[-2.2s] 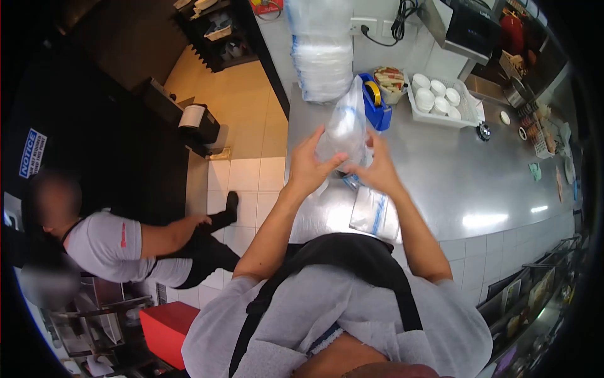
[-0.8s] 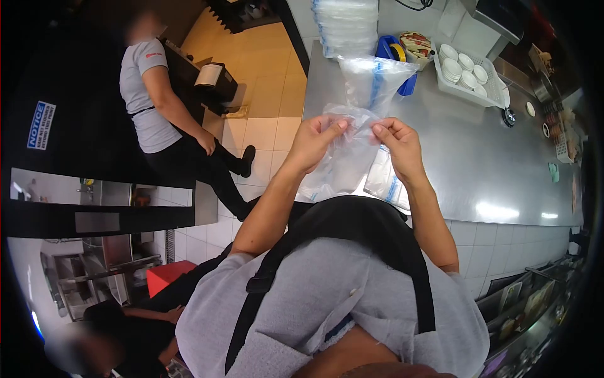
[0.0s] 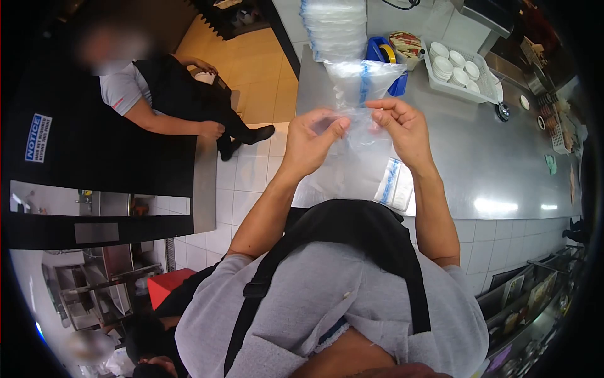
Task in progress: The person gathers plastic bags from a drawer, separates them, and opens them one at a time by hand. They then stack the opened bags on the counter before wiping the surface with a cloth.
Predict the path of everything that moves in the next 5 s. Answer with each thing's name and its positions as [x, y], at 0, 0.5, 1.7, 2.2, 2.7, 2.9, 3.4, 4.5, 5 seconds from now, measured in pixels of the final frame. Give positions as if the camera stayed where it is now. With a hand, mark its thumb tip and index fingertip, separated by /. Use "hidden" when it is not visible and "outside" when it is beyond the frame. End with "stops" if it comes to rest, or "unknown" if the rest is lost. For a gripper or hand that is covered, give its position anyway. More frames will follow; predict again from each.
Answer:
clear plastic bag with blue stripe: [357, 142] [353, 162] [351, 105] [354, 87] [346, 99] [344, 92] [352, 93] stops
clear wrapper with blue print: [360, 149] [360, 149] [360, 149] [360, 149] [360, 149] [360, 149] [360, 149] [339, 159] [323, 168]
left hand: [350, 120]/[348, 122] [341, 114]/[342, 118] [334, 82]/[339, 82] [366, 110]/[346, 79] [355, 125]/[325, 75] [356, 125]/[343, 86] [354, 136]/[330, 101] [314, 140]/[326, 142] [326, 175]/[319, 173]
right hand: [374, 112]/[368, 106] [380, 115]/[383, 122] [380, 76]/[375, 84] [344, 125]/[349, 85] [344, 143]/[370, 98] [329, 133]/[351, 91] [366, 145]/[375, 112] [383, 153]/[375, 143] [328, 152]/[340, 158]

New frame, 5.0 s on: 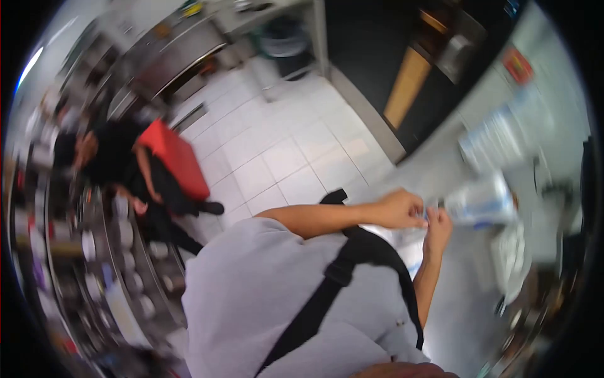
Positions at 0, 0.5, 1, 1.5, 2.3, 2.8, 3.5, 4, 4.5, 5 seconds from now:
clear wrapper with blue print: [425, 216] [365, 181] [51, 268] [82, 258] [260, 189] [316, 137] [336, 199] [304, 259] [282, 296] [255, 351]
flat stack of folded plastic bags: [408, 250] hidden hidden hidden hidden hidden hidden [422, 265] [415, 262] [418, 243]
left hand: [423, 223]/[417, 215] [359, 159]/[358, 160] [207, 218]/[203, 211] [205, 213]/[205, 209] [305, 150]/[305, 120] [294, 124]/[296, 128] [345, 191]/[347, 192] [297, 226]/[293, 224] [290, 286]/[288, 288] [270, 355]/[272, 354]
right hand: [428, 209]/[429, 220] [400, 172]/[404, 170] [333, 187]/[349, 174] [315, 167]/[332, 162] [337, 131]/[337, 129] [372, 126]/[369, 94] [341, 186]/[337, 178] [393, 252]/[411, 232] [404, 280]/[424, 262] [403, 265]/[416, 250]

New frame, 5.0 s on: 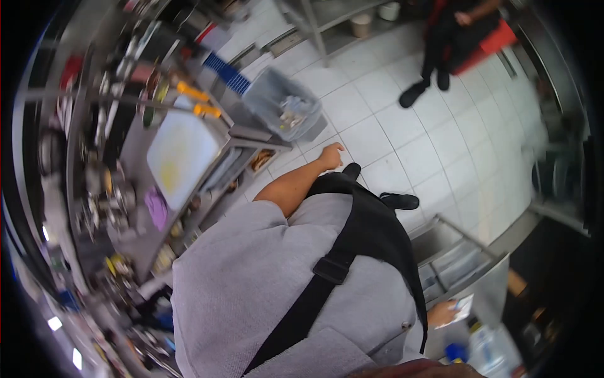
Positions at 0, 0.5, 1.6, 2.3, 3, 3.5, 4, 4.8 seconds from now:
clear wrapper with blue print: [358, 137] [281, 110] hidden hidden hidden hidden hidden hidden
green cloth: [272, 374] [272, 374] [272, 374] [272, 374] [272, 374] [270, 374] [305, 375] [421, 349]
left hand: [340, 154]/[340, 157] [278, 115]/[259, 108] [480, 246]/[483, 244] [480, 302]/[482, 308] [468, 305]/[480, 316] [474, 304]/[484, 301] [478, 301]/[488, 300] [464, 312]/[478, 310]
right hand: [457, 301]/[462, 308] [459, 302]/[464, 312] [460, 313]/[459, 325] [456, 321]/[455, 322] [406, 358]/[406, 356] [271, 374]/[261, 374] [305, 373]/[304, 374] [442, 331]/[444, 334]

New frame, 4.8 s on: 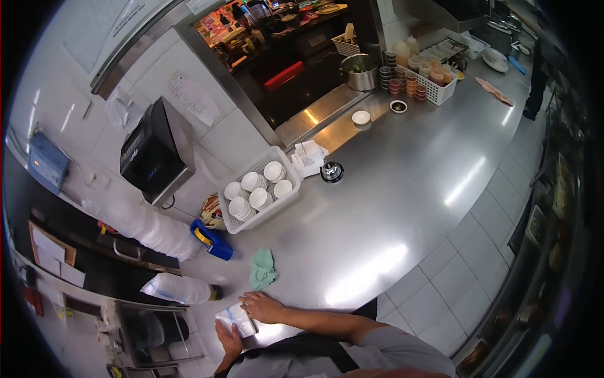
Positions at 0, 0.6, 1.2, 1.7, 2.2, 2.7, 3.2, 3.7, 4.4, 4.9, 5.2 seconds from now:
flat stack of folded plastic bags: [237, 320] [238, 320] [236, 321] [236, 321] [236, 321] [225, 326] [211, 330] [204, 334] [186, 342] [171, 349] [171, 349]
green cloth: [262, 269] [262, 269] [236, 283] [191, 319] stops
clear plastic bag with blue stripe: hidden hidden hidden hidden hidden hidden hidden [220, 326] [222, 318] [209, 309] [189, 299]
left hand: [234, 325]/[218, 320] [225, 323]/[213, 317] [221, 334]/[206, 324] [224, 335]/[210, 324] [218, 333]/[208, 325] [222, 338]/[213, 331] [212, 328]/[209, 327] [212, 328]/[208, 325] [218, 332]/[214, 331] [231, 327]/[222, 313] [234, 328]/[228, 318]
right hand: [251, 315]/[244, 305] [248, 308]/[243, 297] [249, 286]/[255, 272] [235, 320]/[227, 310] [233, 323]/[234, 320] [231, 319]/[232, 318] [224, 327]/[224, 321] [224, 324]/[227, 320] [222, 307]/[226, 306] [212, 302]/[212, 297] [182, 276]/[183, 273]

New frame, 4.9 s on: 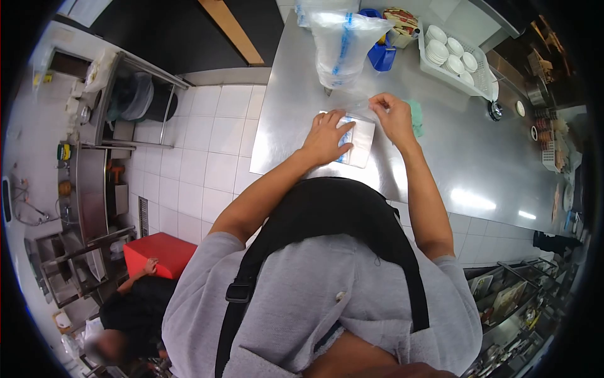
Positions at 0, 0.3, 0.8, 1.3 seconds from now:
clear plastic bag with blue stripe: [351, 107] [371, 81] [364, 93] [354, 90]
left hand: [350, 145]/[354, 122] [351, 149]/[354, 131] [362, 93]/[360, 65] [352, 71]/[351, 71]
right hand: [372, 104]/[373, 99] [412, 58]/[410, 55] [402, 84]/[400, 78] [403, 79]/[398, 78]

